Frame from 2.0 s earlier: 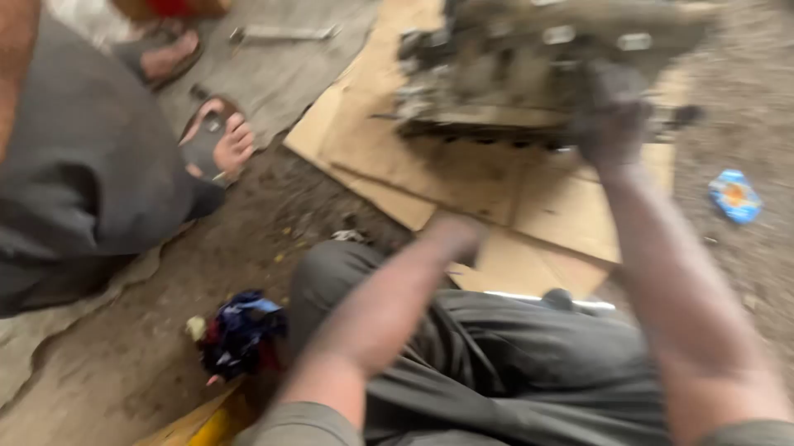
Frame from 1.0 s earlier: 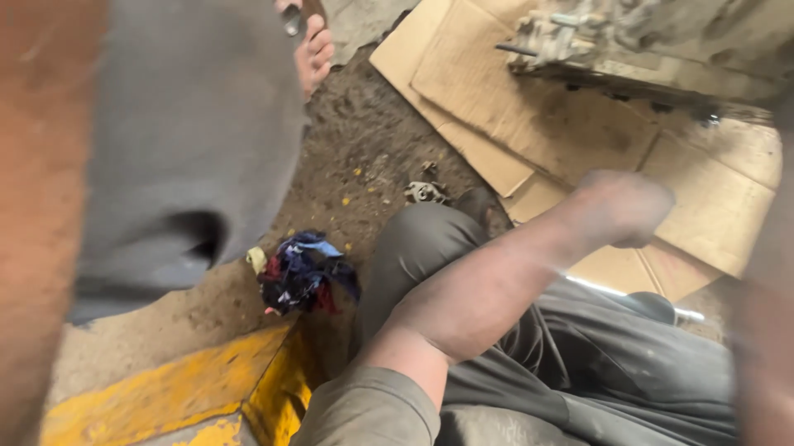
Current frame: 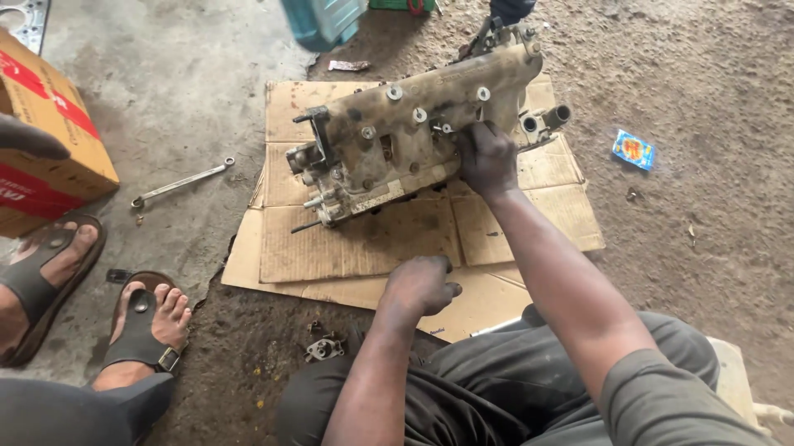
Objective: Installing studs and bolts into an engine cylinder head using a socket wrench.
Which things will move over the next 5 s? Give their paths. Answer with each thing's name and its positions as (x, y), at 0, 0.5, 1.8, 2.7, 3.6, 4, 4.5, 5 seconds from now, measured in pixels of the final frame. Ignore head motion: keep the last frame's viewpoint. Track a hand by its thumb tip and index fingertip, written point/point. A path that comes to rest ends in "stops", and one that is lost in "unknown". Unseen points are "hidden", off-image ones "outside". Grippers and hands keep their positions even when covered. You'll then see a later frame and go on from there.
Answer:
L-shaped silver hex key: hidden hidden (292, 390) hidden (399, 145) (387, 157) (380, 110) (382, 126)
slim silver hex key: (447, 129) (441, 126) (478, 170) (584, 177) (501, 60) (459, 16) (455, 17) (432, 13)
crumpled blue and red rag: hidden hidden outside (154, 430) stops
left hand: (458, 289)/(445, 272) (454, 290)/(442, 270) outside (225, 372)/(214, 362) (386, 231)/(378, 143) (396, 175)/(393, 179) (388, 134)/(389, 116) (388, 124)/(385, 115)
right hand: (455, 130)/(462, 133) (456, 126)/(464, 133) (491, 205)/(495, 214) (582, 177)/(567, 158) (512, 76)/(500, 60) (476, 35)/(470, 28) (464, 15)/(457, 18) (451, 25)/(443, 20)

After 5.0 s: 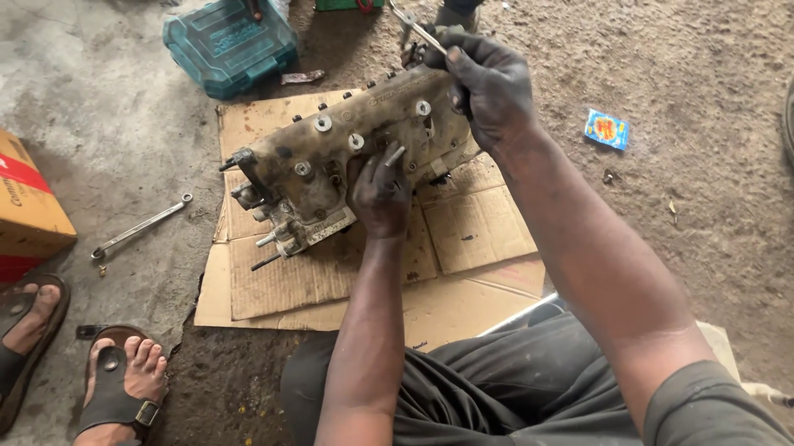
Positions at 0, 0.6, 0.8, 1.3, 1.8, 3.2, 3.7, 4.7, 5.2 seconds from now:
long silver socket wrench: (524, 312) (524, 312) (524, 312) (524, 312) (524, 312) (524, 312) (524, 312) (468, 227) (440, 214)
L-shaped silver hex key: (393, 157) (403, 142) (392, 141) (401, 149) (402, 147) hidden (424, 144) (400, 148) (390, 149)
slim silver hex key: (429, 38) (428, 52) (434, 55) (433, 56) hidden hidden hidden hidden hidden
left hand: (398, 151)/(394, 144) (395, 136)/(389, 129) (392, 135)/(387, 124) (389, 142)/(388, 130) (402, 142)/(403, 133) (412, 152)/(418, 121) (430, 155)/(420, 121) (401, 150)/(396, 130) (395, 145)/(397, 134)
right hand: (451, 49)/(442, 44) (448, 62)/(441, 54) (457, 67)/(448, 58) (449, 70)/(444, 60) (407, 135)/(423, 143) (425, 156)/(429, 137) (475, 206)/(487, 207) (454, 225)/(458, 210) (427, 201)/(428, 168)

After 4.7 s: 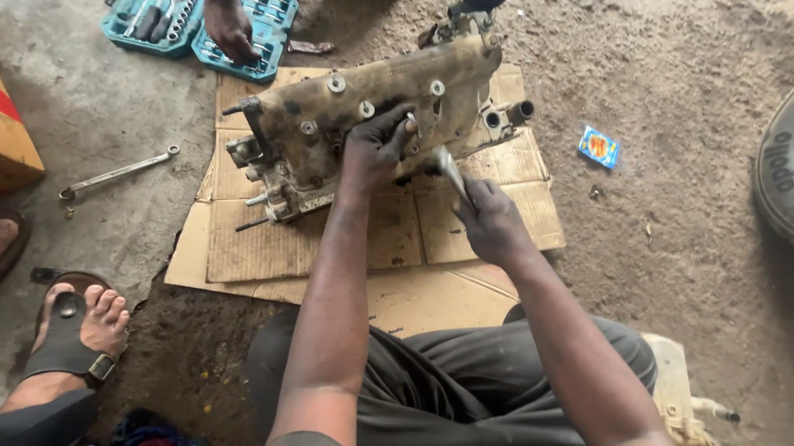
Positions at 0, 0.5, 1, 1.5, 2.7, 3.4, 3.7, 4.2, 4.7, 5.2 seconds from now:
long silver socket wrench: (474, 208) (453, 187) (476, 164) (486, 89) (538, 262) (533, 257) (538, 262) (536, 261) (536, 259) (573, 177)
left hand: (413, 126)/(410, 106) (408, 121)/(410, 111) (420, 132)/(407, 101) (415, 137)/(406, 117) (402, 110)/(412, 90) (410, 109)/(418, 96) (410, 113)/(420, 96) (418, 107)/(419, 96) (422, 108)/(421, 97) (417, 116)/(419, 103)
right hand: (455, 209)/(461, 194) (435, 179)/(439, 147) (446, 156)/(451, 119) (441, 119)/(479, 93) (495, 273)/(497, 266) (487, 249)/(489, 254) (487, 248)/(490, 255) (484, 248)/(489, 257) (485, 242)/(476, 246) (497, 180)/(503, 144)

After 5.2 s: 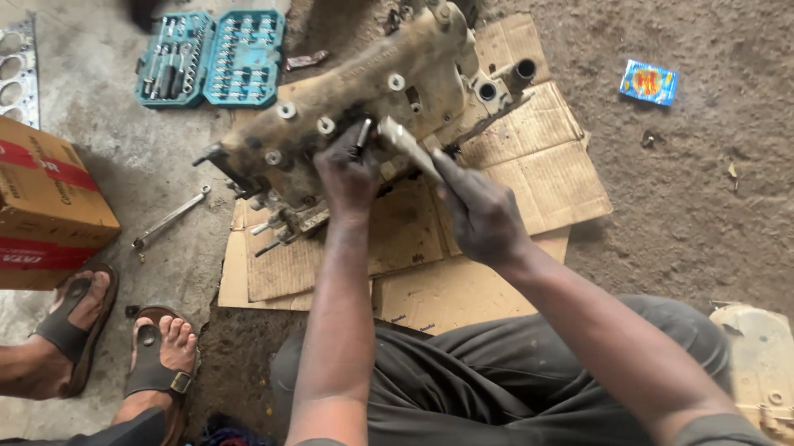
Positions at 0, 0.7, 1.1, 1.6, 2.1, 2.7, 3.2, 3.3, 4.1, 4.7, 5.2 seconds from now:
long silver socket wrench: (457, 198) (418, 248) (369, 240) (392, 227) (457, 59) (547, 238) (527, 249) (525, 250) (515, 222) (454, 162) (457, 167)
L-shaped silver hex key: (363, 134) (368, 127) (369, 115) (365, 121) (366, 111) (364, 122) (357, 124) (361, 123) (365, 125) stops
left hand: (369, 130)/(368, 116) (368, 137)/(370, 122) (360, 139)/(375, 139) (364, 139)/(366, 120) (361, 133)/(355, 117) (360, 124)/(356, 112) (362, 124)/(362, 110) (361, 124)/(363, 111) (372, 124)/(372, 116) (369, 136)/(375, 119) (372, 133)/(379, 126)
right hand: (444, 187)/(438, 149) (407, 223)/(403, 196) (363, 205)/(360, 174) (374, 199)/(370, 168) (444, 74)/(450, 70) (533, 237)/(541, 238) (493, 245)/(504, 244) (493, 244)/(505, 244) (492, 211)/(486, 181) (421, 155)/(410, 115) (418, 162)/(411, 120)

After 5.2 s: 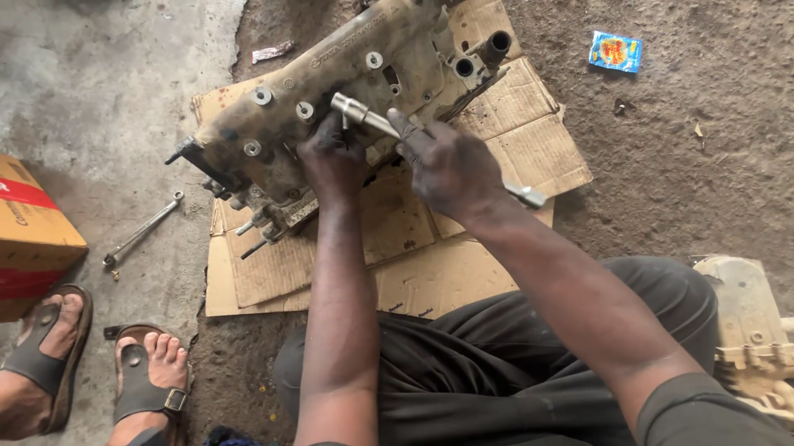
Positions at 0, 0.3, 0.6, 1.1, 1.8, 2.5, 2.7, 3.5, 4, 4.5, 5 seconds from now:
long silver socket wrench: (439, 150) (429, 145) (432, 203) (371, 233) (489, 220) (503, 286) (514, 287) (512, 288) (487, 187) (451, 135) (440, 129)
left hand: (350, 123)/(356, 116) (353, 123)/(355, 111) (353, 123)/(351, 102) (349, 125)/(348, 111) (347, 119)/(341, 98) (349, 114)/(344, 101) (354, 114)/(348, 102) (362, 111)/(358, 96) (357, 115)/(354, 102) (353, 122)/(358, 105) (359, 120)/(361, 107)
right hand: (400, 148)/(389, 106) (396, 144)/(389, 99) (411, 190)/(406, 157) (357, 192)/(354, 149) (464, 224)/(449, 194) (476, 291)/(446, 284) (485, 294)/(453, 283) (482, 297)/(455, 281) (466, 185)/(455, 157) (427, 129)/(417, 97) (421, 139)/(418, 101)

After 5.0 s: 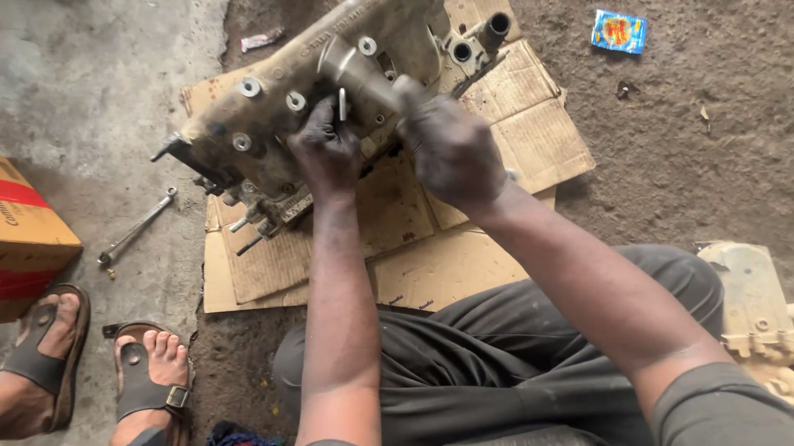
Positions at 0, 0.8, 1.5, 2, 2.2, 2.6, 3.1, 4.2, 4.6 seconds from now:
long silver socket wrench: (422, 118) (373, 222) (497, 209) (495, 254) (505, 260) stops
L-shaped silver hex key: (342, 104) (349, 98) (345, 98) (350, 104) (335, 105) (354, 99) (360, 96) (378, 79) (365, 68)
left hand: (343, 111)/(343, 97) (344, 117)/(341, 97) (339, 105)/(329, 79) (346, 101)/(341, 90) (337, 102)/(333, 92) (345, 93)/(343, 63) (344, 87)/(357, 63) (376, 73)/(376, 75) (365, 67)/(366, 63)
right hand: (403, 129)/(397, 89) (353, 191)/(351, 153) (469, 211)/(453, 178) (464, 262)/(446, 238) (475, 267)/(454, 245) stops

